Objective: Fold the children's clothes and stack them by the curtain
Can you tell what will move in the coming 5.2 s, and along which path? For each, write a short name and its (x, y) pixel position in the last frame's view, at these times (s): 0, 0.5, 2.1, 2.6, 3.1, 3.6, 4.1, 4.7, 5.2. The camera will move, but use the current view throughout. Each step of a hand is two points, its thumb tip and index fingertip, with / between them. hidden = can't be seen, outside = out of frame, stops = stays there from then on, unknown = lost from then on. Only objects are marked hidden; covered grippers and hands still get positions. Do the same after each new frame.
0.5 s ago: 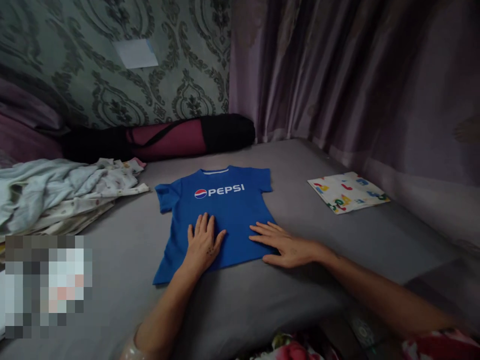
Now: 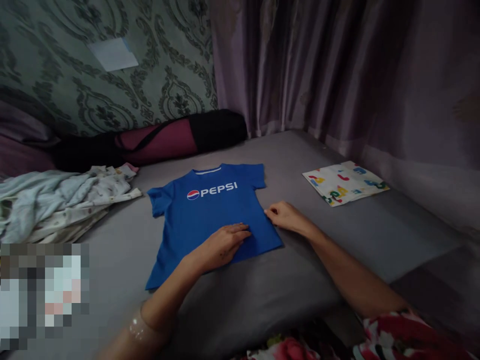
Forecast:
blue Pepsi T-shirt: (214, 214) (216, 216) (213, 217) (209, 218) (204, 220) stops
left hand: (239, 241)/(255, 234) (262, 184)/(263, 182) (224, 176)/(217, 171) (222, 188)/(223, 177) (250, 243)/(255, 230) (250, 243)/(255, 230) (249, 243)/(253, 232) (222, 235)/(232, 226) (222, 235)/(232, 226)
right hand: (264, 211)/(268, 221) (263, 226)/(271, 232) (258, 249)/(247, 250) (257, 212)/(248, 210) (234, 191)/(233, 181) (224, 172)/(228, 165) (224, 177)/(227, 169) (234, 223)/(235, 206) (244, 279)/(236, 248)

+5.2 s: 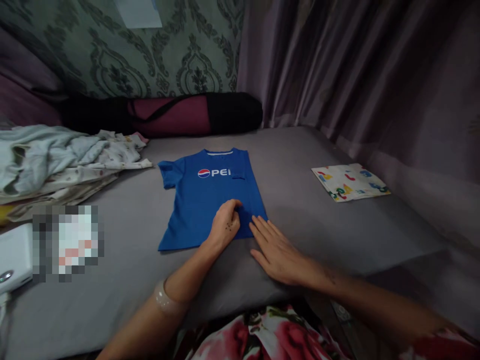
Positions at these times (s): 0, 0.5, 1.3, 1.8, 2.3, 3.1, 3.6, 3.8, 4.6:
left hand: (233, 213)/(243, 206) (246, 211)/(251, 209) (245, 199)/(246, 203) (226, 159)/(221, 156) (228, 158)/(229, 155) (240, 168)/(241, 163) (234, 171)/(239, 163) (234, 169)/(238, 169) (221, 164)/(226, 162)
right hand: (252, 253)/(246, 225) (240, 173)/(234, 176) (251, 159)/(247, 154) (245, 162)/(243, 156) (245, 163)/(244, 156) (252, 157)/(246, 152) (245, 161)/(243, 153) (243, 160)/(244, 154) (229, 159)/(239, 153)

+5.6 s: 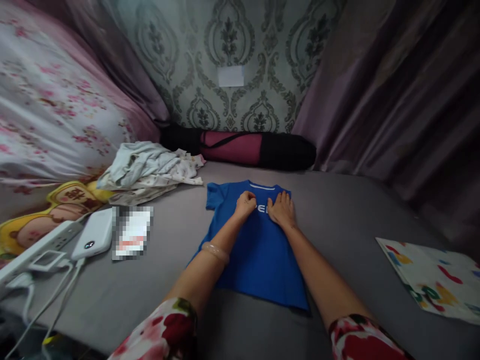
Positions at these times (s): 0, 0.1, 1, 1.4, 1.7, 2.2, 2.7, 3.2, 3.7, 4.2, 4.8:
blue Pepsi T-shirt: (253, 242) (253, 242) (250, 237) (248, 232) (248, 232) (246, 234) (245, 232) (246, 236) (254, 237) (255, 237) (259, 236)
left hand: (252, 200)/(255, 197) (243, 198)/(246, 195) (209, 234)/(205, 240) (211, 240)/(206, 243) (212, 240)/(206, 244) (212, 240)/(203, 248) (210, 243)/(204, 243) (207, 246)/(210, 241) (227, 251)/(227, 254) (224, 249)/(226, 251) (226, 261)/(235, 241)
right hand: (270, 199)/(281, 193) (271, 199)/(281, 193) (213, 197)/(212, 199) (208, 200)/(212, 198) (209, 202)/(212, 199) (209, 197)/(211, 200) (208, 198)/(208, 195) (231, 185)/(228, 182) (251, 195)/(253, 189) (257, 200)/(257, 185) (241, 184)/(241, 184)

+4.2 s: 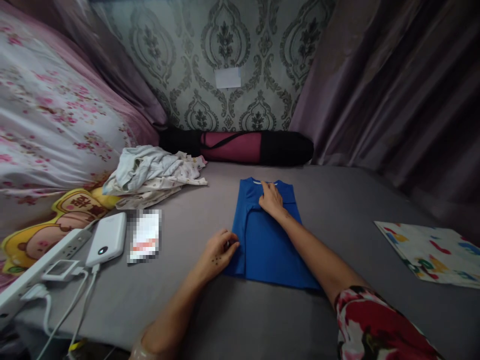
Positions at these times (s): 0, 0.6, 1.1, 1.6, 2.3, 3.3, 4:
left hand: (239, 243)/(240, 245) (242, 255)/(248, 236) (244, 254)/(247, 235) (249, 257)/(249, 236) (206, 215)/(215, 217) (212, 219)/(217, 221) (244, 245)/(247, 231)
right hand: (263, 196)/(261, 182) (245, 182)/(244, 183) (245, 180)/(243, 181) (233, 193)/(237, 186) (230, 204)/(234, 192) (216, 270)/(219, 244) (268, 183)/(263, 185)

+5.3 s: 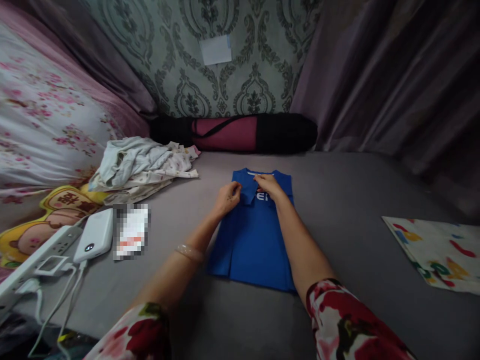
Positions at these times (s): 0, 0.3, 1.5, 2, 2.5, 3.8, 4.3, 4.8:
left hand: (240, 188)/(243, 189) (236, 184)/(243, 176) (238, 176)/(242, 175) (240, 177)/(236, 180) (238, 181)/(234, 184) (237, 169)/(240, 166) (242, 174)/(243, 170) (255, 185)/(247, 175)
right hand: (255, 176)/(251, 180) (249, 185)/(255, 176) (246, 198)/(234, 195) (245, 192)/(247, 183) (254, 196)/(249, 182) (232, 195)/(240, 184) (266, 173)/(268, 170) (267, 185)/(277, 177)

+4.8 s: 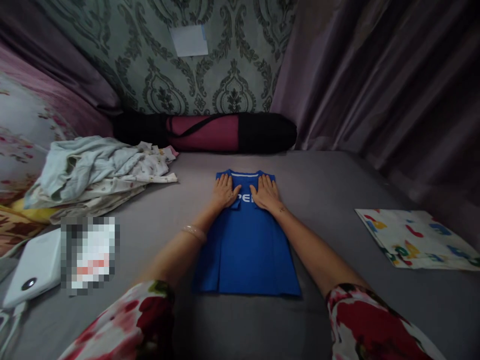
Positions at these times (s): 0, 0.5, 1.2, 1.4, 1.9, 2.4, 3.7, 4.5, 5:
blue Pepsi T-shirt: (247, 228) (247, 228) (247, 228) (247, 228) (247, 228) (244, 229) (244, 213) stops
left hand: (240, 186)/(231, 177) (241, 188)/(231, 178) (239, 204)/(227, 191) (234, 240)/(228, 217) (217, 295)/(222, 272) (195, 281)/(218, 264) (212, 231)/(209, 234) (206, 227)/(204, 221) (238, 240)/(236, 220)
right hand: (252, 185)/(261, 176) (252, 187)/(260, 178) (253, 208)/(259, 192) (264, 241)/(268, 218) (277, 297)/(271, 270) (297, 286)/(273, 263) (282, 237)/(281, 222) (286, 236)/(277, 227) (248, 259)/(239, 238)

